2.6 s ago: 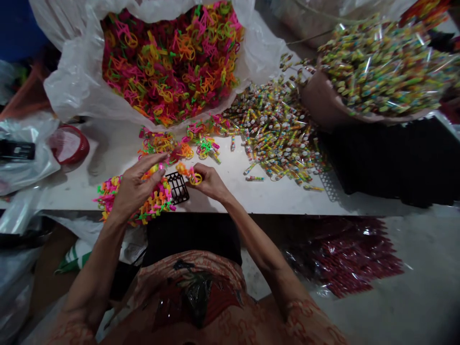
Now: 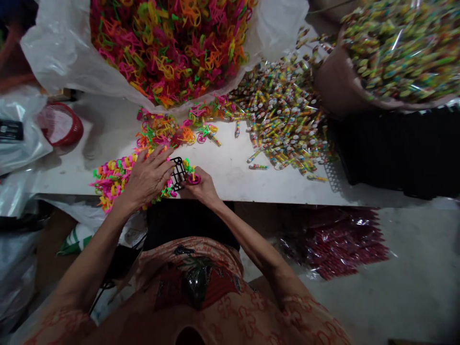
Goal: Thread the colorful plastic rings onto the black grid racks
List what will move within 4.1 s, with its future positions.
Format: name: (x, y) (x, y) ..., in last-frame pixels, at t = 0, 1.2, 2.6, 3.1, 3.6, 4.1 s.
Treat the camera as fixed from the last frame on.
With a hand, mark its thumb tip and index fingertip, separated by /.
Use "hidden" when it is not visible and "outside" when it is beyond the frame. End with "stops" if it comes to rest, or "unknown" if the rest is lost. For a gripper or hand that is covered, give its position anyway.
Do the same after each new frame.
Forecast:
green, yellow and pink plastic ring bunch: (190, 172) (181, 187) hidden hidden hidden hidden
left hand: (173, 169)/(177, 167) (175, 174)/(185, 169) (145, 164)/(157, 150) (166, 180)/(173, 165) (165, 178)/(175, 171) (166, 180)/(178, 176)
right hand: (181, 183)/(189, 180) (190, 184)/(182, 177) (188, 175)/(185, 172) (172, 171)/(173, 169) (177, 175)/(174, 171) (178, 187)/(171, 187)

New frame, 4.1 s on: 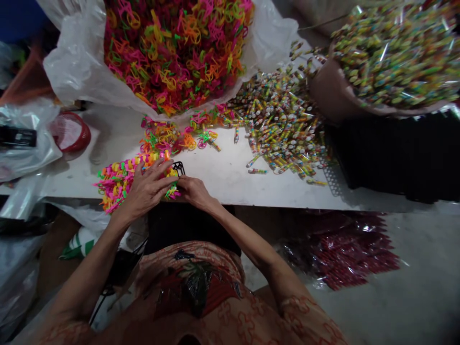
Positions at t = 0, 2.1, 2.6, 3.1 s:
right hand: (179, 190)/(173, 190) (79, 161)/(38, 190) (207, 123)/(152, 123) (214, 124)/(174, 121)

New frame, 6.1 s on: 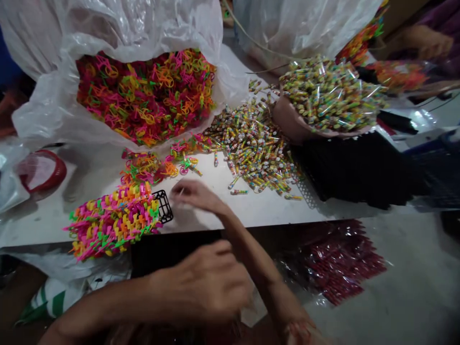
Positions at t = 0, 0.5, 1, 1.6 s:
green and pink plastic ring bunch: (186, 166) (189, 179) (173, 190) (164, 189)
left hand: (243, 285)/(230, 276) (149, 200)/(155, 186) (157, 203)/(163, 200) (155, 203)/(157, 182)
right hand: (166, 202)/(171, 202) (195, 187)/(196, 187) (168, 197)/(169, 196) (166, 196)/(171, 192)

